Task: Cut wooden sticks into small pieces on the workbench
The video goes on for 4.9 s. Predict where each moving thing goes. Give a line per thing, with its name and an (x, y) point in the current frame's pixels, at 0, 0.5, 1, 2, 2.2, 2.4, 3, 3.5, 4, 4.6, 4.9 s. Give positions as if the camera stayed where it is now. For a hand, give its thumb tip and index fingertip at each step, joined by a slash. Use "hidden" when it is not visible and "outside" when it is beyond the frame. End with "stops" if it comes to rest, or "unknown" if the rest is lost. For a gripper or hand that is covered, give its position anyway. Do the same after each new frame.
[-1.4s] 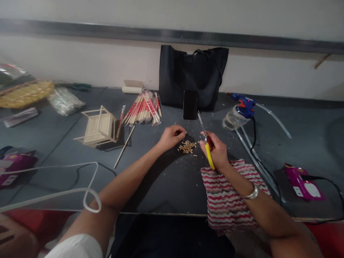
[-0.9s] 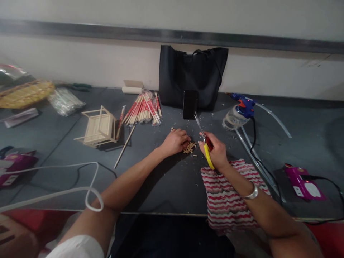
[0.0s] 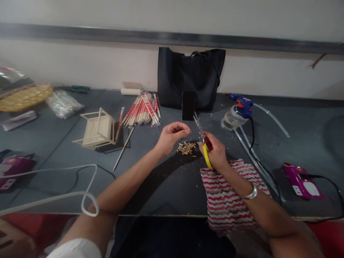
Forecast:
yellow and red handled scissors: (203, 138) (200, 143) (200, 143) (202, 141) (200, 142) (200, 143) (199, 144) (199, 143) (205, 138) (208, 135) (207, 135)
left hand: (190, 132)/(188, 131) (192, 132)/(188, 130) (193, 132)/(189, 132) (190, 131)/(185, 129) (191, 132)/(183, 130) (191, 133)/(183, 131) (192, 135)/(182, 133) (191, 135)/(182, 133) (186, 130)/(181, 127) (207, 156)/(210, 158) unknown

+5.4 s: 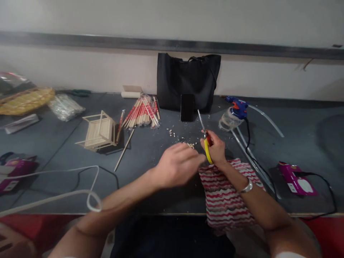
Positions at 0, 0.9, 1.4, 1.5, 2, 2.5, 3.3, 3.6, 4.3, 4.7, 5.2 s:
yellow and red handled scissors: (205, 135) (203, 139) (195, 145) (195, 146) (195, 146) (195, 146) (197, 144) (197, 145) (196, 146) (196, 145) (198, 143)
left hand: (195, 166)/(199, 165) (185, 139)/(182, 141) (188, 135)/(184, 137) (188, 136)/(184, 137) (189, 136)/(184, 136) (189, 136)/(184, 137) (189, 134)/(186, 137) stops
right hand: (202, 139)/(201, 132) (200, 142)/(198, 133) (197, 149)/(192, 138) (197, 149)/(192, 138) (197, 149)/(191, 139) (197, 151)/(191, 140) (199, 148)/(194, 138) (197, 148)/(193, 138) (199, 149)/(193, 139) (200, 150)/(193, 138) (200, 147)/(195, 138)

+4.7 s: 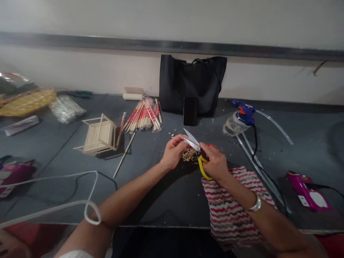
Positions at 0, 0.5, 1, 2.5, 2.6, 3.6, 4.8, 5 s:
yellow and red handled scissors: (199, 151) (202, 149) (206, 143) (198, 149) stops
small wooden stick piece: (186, 140) (188, 141) (172, 136) hidden hidden hidden hidden hidden
left hand: (191, 141)/(189, 143) (190, 140)/(187, 142) (168, 135)/(168, 136) (191, 140)/(188, 141) (191, 139)/(188, 142) (189, 138)/(186, 142) (187, 139)/(182, 139) (188, 139)/(182, 139)
right hand: (203, 156)/(196, 144) (203, 153)/(198, 144) (204, 147)/(202, 140) (199, 154)/(195, 144) (200, 154)/(195, 144) (201, 153)/(196, 145) stops

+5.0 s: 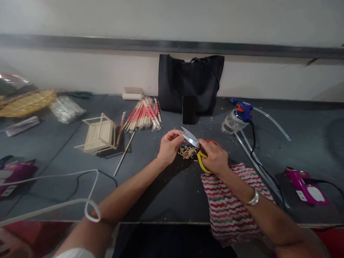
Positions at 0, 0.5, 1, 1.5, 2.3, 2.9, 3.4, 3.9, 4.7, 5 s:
yellow and red handled scissors: (198, 146) (198, 147) (198, 146) (198, 147) (199, 147) (199, 147) (199, 146) (200, 145) (204, 142) (203, 142)
left hand: (187, 136)/(181, 136) (187, 138)/(180, 137) (187, 138)/(179, 136) (187, 138)/(178, 137) (187, 138)/(177, 136) (187, 137)/(177, 136) (187, 138)/(177, 136) (181, 135)/(178, 133) (182, 143)/(185, 142) (184, 148)/(186, 148)

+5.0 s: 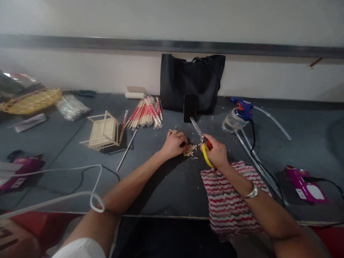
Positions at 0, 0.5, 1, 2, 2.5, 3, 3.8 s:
yellow and red handled scissors: (203, 140) (198, 145) stops
left hand: (185, 146)/(186, 146) (186, 132)/(183, 134) (189, 136)/(185, 136) (190, 135)/(185, 137) (187, 134)/(183, 135) (187, 134)/(182, 133) (187, 135)/(178, 134)
right hand: (202, 144)/(199, 137) (199, 149)/(195, 139) stops

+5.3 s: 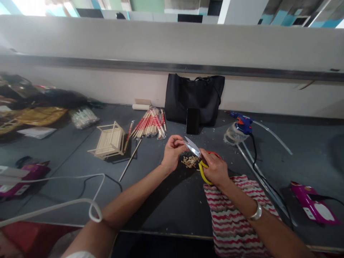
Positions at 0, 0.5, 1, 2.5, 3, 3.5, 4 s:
yellow and red handled scissors: (201, 157) (204, 153) (206, 151) (206, 150) (205, 151) (202, 155) (201, 156)
left hand: (190, 146)/(180, 140) (190, 145)/(181, 141) (176, 144)/(178, 143) (189, 157)/(192, 157) (191, 156)/(192, 159) (191, 142)/(188, 143) (193, 145)/(190, 146)

